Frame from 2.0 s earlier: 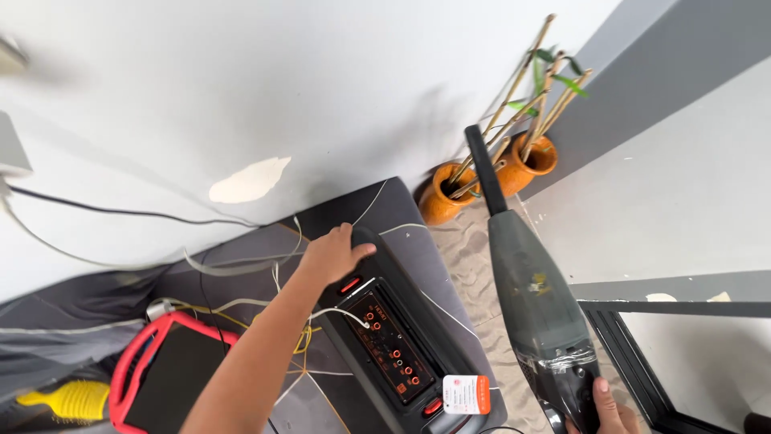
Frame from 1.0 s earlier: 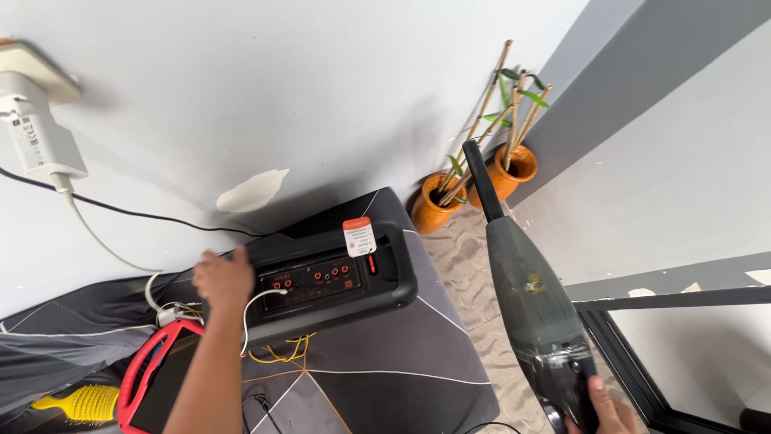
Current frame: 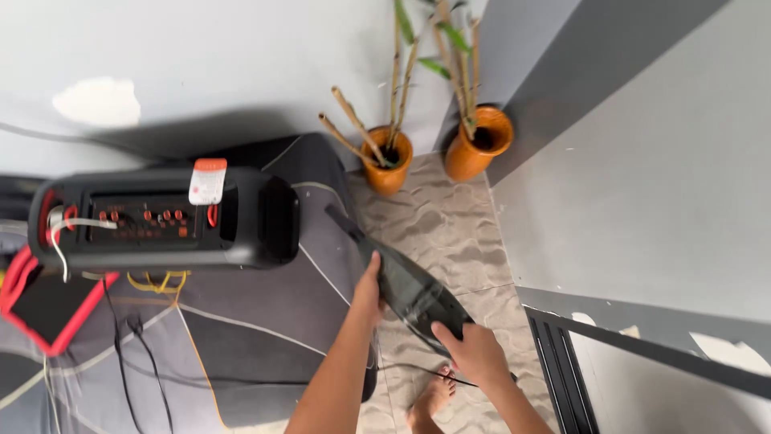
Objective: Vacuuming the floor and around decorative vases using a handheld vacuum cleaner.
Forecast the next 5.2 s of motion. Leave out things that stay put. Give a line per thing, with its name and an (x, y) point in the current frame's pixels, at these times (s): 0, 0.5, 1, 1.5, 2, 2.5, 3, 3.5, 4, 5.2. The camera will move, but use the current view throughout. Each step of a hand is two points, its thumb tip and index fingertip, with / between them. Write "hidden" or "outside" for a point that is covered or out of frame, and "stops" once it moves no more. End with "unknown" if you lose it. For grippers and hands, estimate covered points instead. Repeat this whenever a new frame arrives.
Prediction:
black handheld vacuum cleaner: (416, 298) (422, 251) (458, 250) (471, 243) (493, 261) (489, 246) (486, 241) (491, 246) (493, 240) (505, 230)
orange vase with upright bamboo: (478, 142) (478, 142) (478, 142) (478, 142) (478, 142) (478, 142) (478, 142) (462, 163) (471, 166) (473, 173)
left hand: (377, 253)/(391, 267) (386, 230)/(383, 246) (424, 226)/(418, 241) (434, 237)/(435, 245) (463, 245)/(456, 257) (488, 268)/(478, 276) (472, 258)/(466, 258) (483, 178)/(474, 160) (478, 175)/(474, 167) (482, 203)/(475, 184)
right hand: (436, 328)/(458, 359) (456, 270)/(473, 291) (501, 257)/(514, 282) (509, 240)/(533, 263) (510, 256)/(524, 285) (497, 248)/(494, 264) (492, 250)/(487, 264) (494, 250)/(493, 260) (496, 244)/(493, 250) (507, 231)/(505, 239)

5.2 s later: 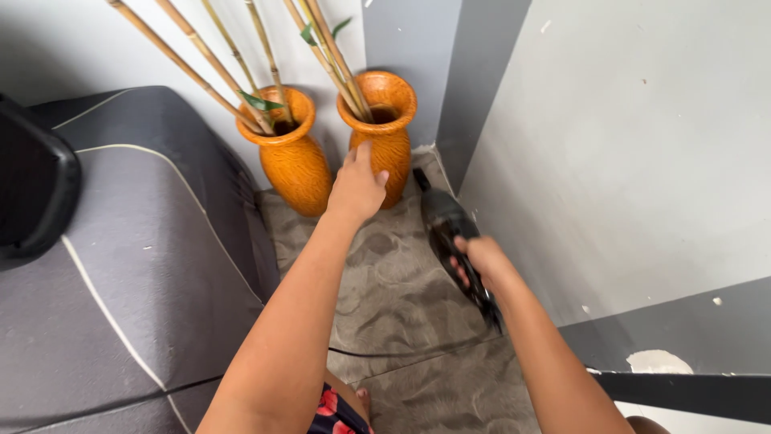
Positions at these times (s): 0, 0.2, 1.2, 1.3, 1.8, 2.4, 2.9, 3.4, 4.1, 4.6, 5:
black handheld vacuum cleaner: (451, 235) (452, 255) (358, 237) (352, 232) (348, 227) (358, 233) (362, 255) (297, 255) (299, 261) (406, 289) (395, 295)
left hand: (384, 175)/(365, 139) (374, 174)/(348, 147) (307, 193)/(288, 172) (301, 191)/(281, 169) (283, 189)/(260, 172) (278, 187)/(256, 173) (242, 175)/(223, 165) (241, 178)/(225, 170) (247, 185)/(230, 179) (268, 190)/(251, 180) (291, 190)/(277, 180)
right hand: (455, 237)/(453, 253) (460, 267)/(461, 282) (361, 237)/(358, 251) (357, 232)/(355, 246) (347, 229)/(347, 243) (362, 232)/(361, 246) (364, 276)/(373, 289) (301, 262)/(303, 275) (307, 269)/(314, 280) (420, 298)/(430, 309) (417, 303)/(426, 315)

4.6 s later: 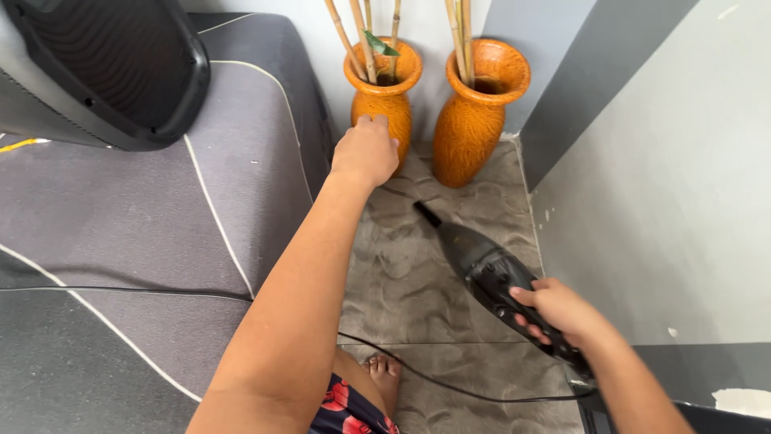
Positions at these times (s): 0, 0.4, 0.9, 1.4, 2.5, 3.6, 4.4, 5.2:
black handheld vacuum cleaner: (496, 277) (485, 279) (516, 286) (543, 326) (542, 315) (561, 326) (513, 287) (429, 262)
left hand: (396, 141)/(380, 127) (420, 146)/(406, 133) (436, 156)/(424, 143) (449, 164)/(438, 150) (480, 179)/(471, 164) (470, 175)/(458, 163) (463, 174)/(452, 162) (396, 177)/(381, 170)
right hand: (511, 290)/(517, 303) (508, 293)/(513, 308) (542, 300)/(542, 317) (566, 344)/(567, 368) (557, 332)/(554, 352) (576, 336)/(583, 362) (534, 302)/(534, 322) (448, 267)/(439, 283)

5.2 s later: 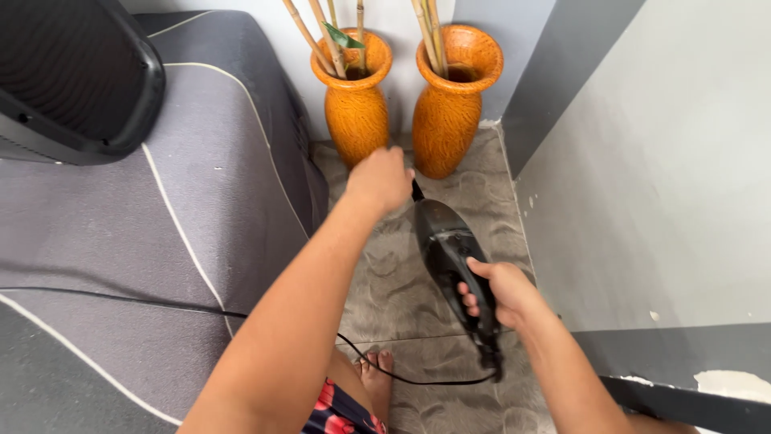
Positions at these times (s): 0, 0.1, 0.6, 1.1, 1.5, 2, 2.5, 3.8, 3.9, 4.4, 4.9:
black handheld vacuum cleaner: (452, 257) (441, 254) (420, 231) (406, 221) (397, 218) (396, 210) (389, 197) (357, 209) (357, 212) (360, 224) (333, 218)
orange vase with upright bamboo: (453, 101) (453, 101) (453, 101) (441, 91) (441, 102) (484, 95) (478, 89) (428, 76) stops
orange vase with splayed bamboo: (355, 96) (355, 96) (355, 96) (355, 96) (355, 96) (355, 96) (355, 96) (329, 109) (334, 109) (374, 96) (421, 133)
left hand: (413, 173)/(396, 167) (418, 189)/(401, 197) (416, 236)/(424, 256) (408, 216)/(425, 238) (398, 212)/(415, 235) (396, 204)/(412, 227) (390, 193)/(408, 214) (358, 208)/(376, 224) (358, 206)/(376, 223) (351, 208)/(369, 222) (332, 202)/(348, 219)
right hand: (471, 261)/(464, 278) (460, 250)/(444, 265) (424, 243)/(413, 261) (440, 101)/(450, 62) (436, 96)/(437, 85) (484, 79)/(488, 71) (491, 83)/(491, 66) (326, 101)/(321, 96) (329, 101)/(325, 96) (378, 87)/(375, 83) (440, 130)/(433, 121)

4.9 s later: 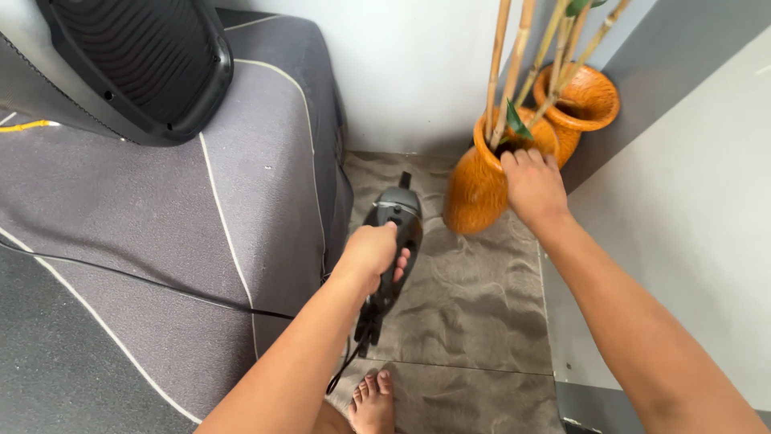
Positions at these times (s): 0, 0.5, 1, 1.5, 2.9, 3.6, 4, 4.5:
black handheld vacuum cleaner: (390, 239) (404, 234) (400, 229) (402, 228) (372, 219) (443, 217) (450, 221) (444, 204)
orange vase with splayed bamboo: (494, 171) (549, 209) (554, 202) stops
left hand: (394, 222)/(404, 242) (397, 221)/(412, 239) (402, 224)/(418, 239) (400, 226)/(421, 240) (448, 209)/(438, 209) (518, 263)/(514, 254) (516, 263)/(514, 256) (473, 228)/(474, 222)
right hand: (513, 172)/(507, 162) (575, 216)/(568, 202) (542, 232)/(548, 211) (411, 239)/(419, 270) (377, 232)/(387, 248) (488, 255)/(470, 246) (486, 250)/(469, 249) (472, 234)/(458, 247)

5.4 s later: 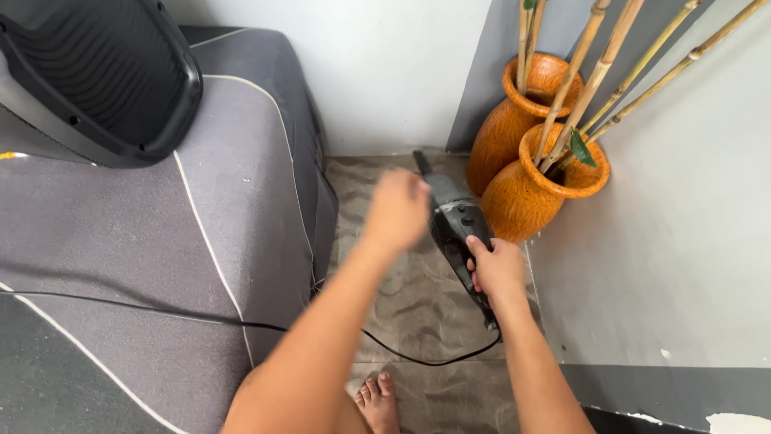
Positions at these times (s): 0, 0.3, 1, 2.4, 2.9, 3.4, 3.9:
black handheld vacuum cleaner: (459, 223) (459, 228) (421, 221) (462, 309) (487, 317) (571, 364) (568, 351)
left hand: (420, 184)/(412, 183) (368, 155)/(361, 155) (334, 161)/(328, 167) (345, 167)/(339, 174) (363, 172)/(356, 177) (382, 181)/(374, 186) (390, 186)/(382, 191)
right hand: (471, 238)/(473, 257) (469, 238)/(471, 255) (429, 233)/(441, 251) (501, 330)/(511, 348) (520, 343)/(528, 363) (607, 397)/(604, 416) (596, 382)/(583, 393)

